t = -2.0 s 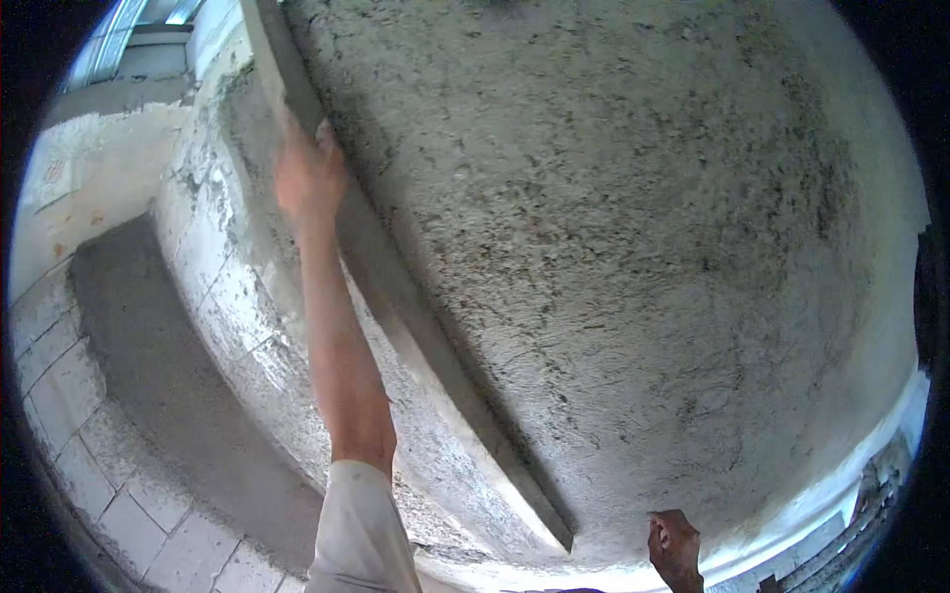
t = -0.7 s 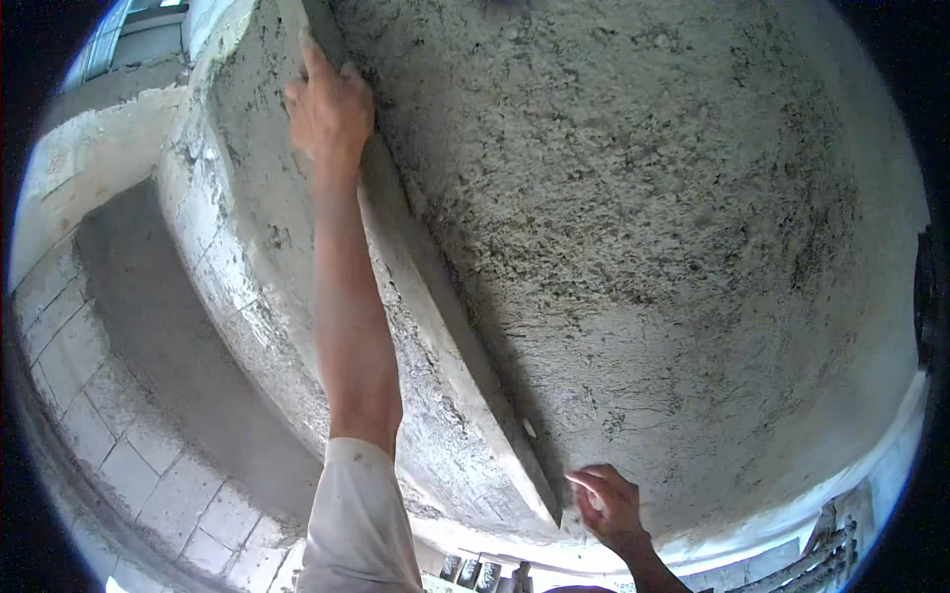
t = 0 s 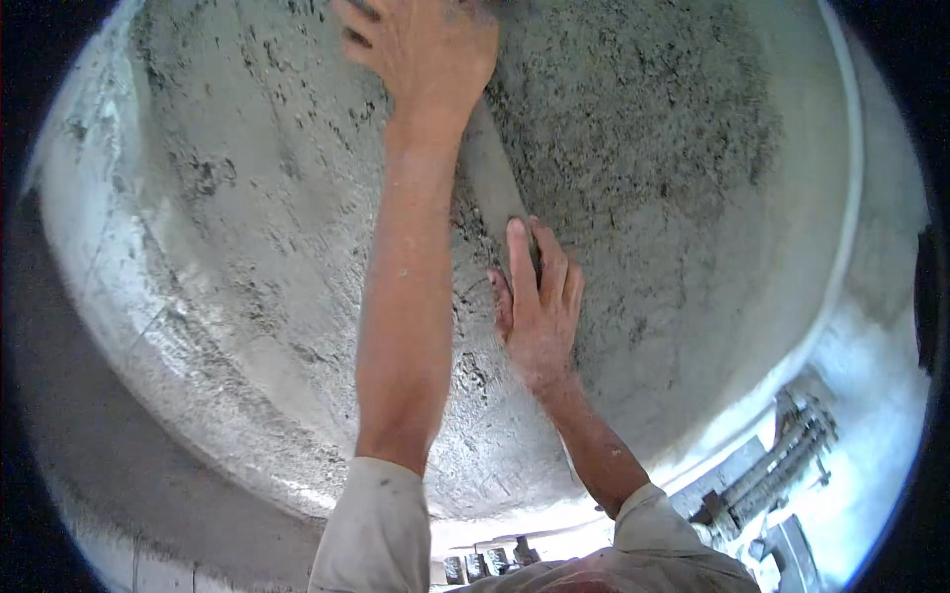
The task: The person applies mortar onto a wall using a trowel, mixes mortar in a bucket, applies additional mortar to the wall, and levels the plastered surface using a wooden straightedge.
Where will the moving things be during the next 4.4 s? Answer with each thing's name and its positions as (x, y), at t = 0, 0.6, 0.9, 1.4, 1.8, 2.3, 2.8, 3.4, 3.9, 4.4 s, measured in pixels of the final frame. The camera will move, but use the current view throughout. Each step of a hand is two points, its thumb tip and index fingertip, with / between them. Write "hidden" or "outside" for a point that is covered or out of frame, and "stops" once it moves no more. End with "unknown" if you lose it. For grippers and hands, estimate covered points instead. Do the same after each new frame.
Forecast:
long wooden straightedge: (487, 156) (547, 182) (585, 124) (634, 133) (696, 110) (685, 196) (754, 168) (785, 177) (779, 170) (765, 144)
left hand: outside (300, 449)/(279, 444) (302, 445)/(280, 440) unknown
right hand: (499, 282)/(513, 230) (545, 216)/(555, 161) (533, 15)/outside (621, 248)/(649, 207) (659, 3)/outside (665, 280)/(695, 247) (743, 61)/(757, 23) (780, 134)/(797, 108) (777, 186)/(798, 163) (765, 171)/(785, 141)

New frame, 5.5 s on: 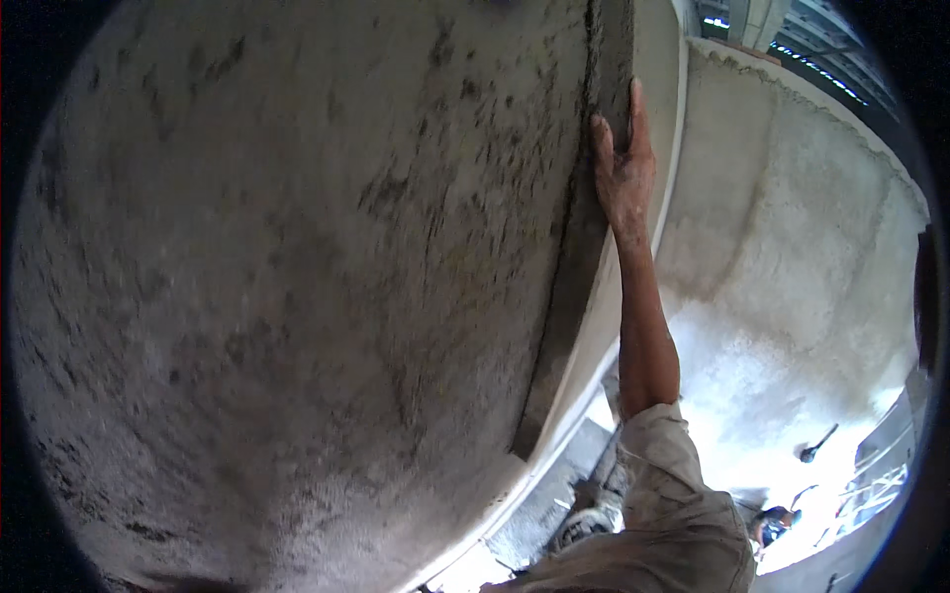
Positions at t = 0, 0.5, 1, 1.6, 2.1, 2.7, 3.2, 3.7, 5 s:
long wooden straightedge: (594, 200) (537, 248) (466, 277) (368, 315) (309, 352) (81, 273) (56, 287) (118, 185) (526, 124)
left hand: (199, 562)/(148, 547) outside/(130, 582) (169, 586)/(132, 578) (165, 577)/(132, 576) stops
right hand: (595, 134)/(631, 97) (539, 151)/(596, 97) (445, 367)/(487, 324) (373, 412)/(399, 379) (323, 355)/(325, 278) (139, 339)/(59, 240) (224, 537)/(176, 529) (295, 509)/(268, 492) (503, 375)/(526, 338)

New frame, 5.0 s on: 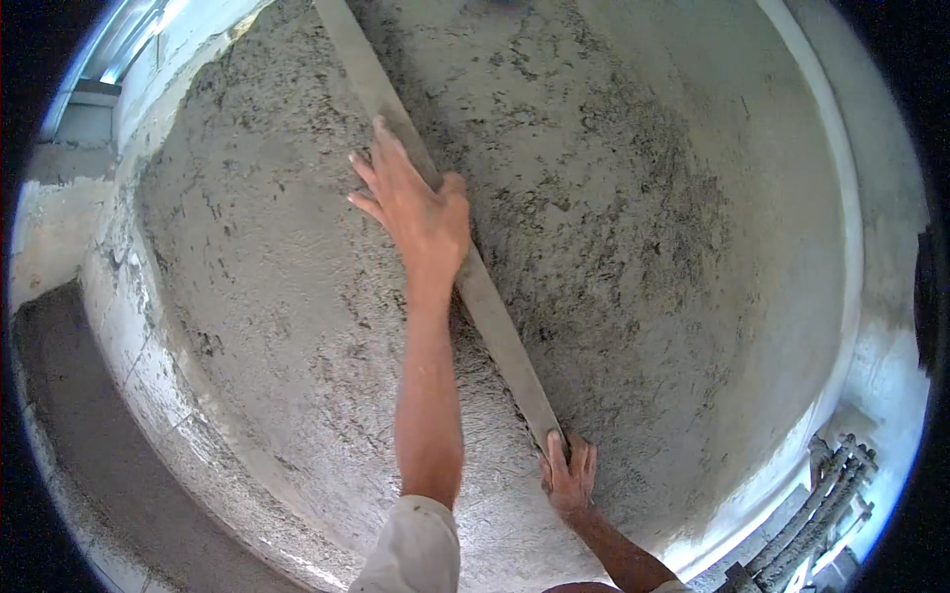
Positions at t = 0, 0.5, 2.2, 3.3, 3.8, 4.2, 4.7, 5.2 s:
long wooden straightedge: (463, 259) (434, 275) (729, 428) (814, 423) (819, 447) (806, 433) stops
left hand: (451, 169)/(381, 119) (420, 207)/(350, 168) (754, 375)/(738, 344) outside outside outside outside outside
right hand: (549, 455)/(553, 427) (545, 470)/(540, 442) (712, 432)/(755, 384) (802, 448)/(813, 436) (806, 477)/(827, 455) (782, 501)/(778, 486) outside outside

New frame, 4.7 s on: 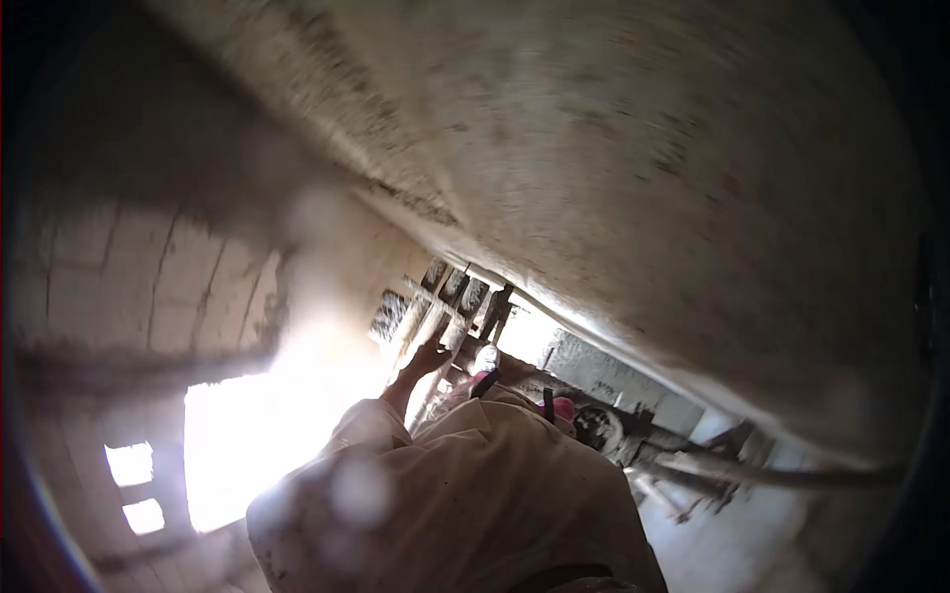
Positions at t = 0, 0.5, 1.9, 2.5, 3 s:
black mortar bucket: (597, 428) (597, 428) (596, 429) (561, 447) (471, 477)
left hand: (448, 355)/(440, 327) (402, 416)/(390, 406) (395, 335)/(391, 310) (490, 308)/(510, 297) (516, 271)/(530, 276)
right hand: (595, 451)/(612, 447) (583, 359)/(595, 342) (597, 441)/(599, 453) (560, 457)/(544, 456) (464, 504)/(453, 492)

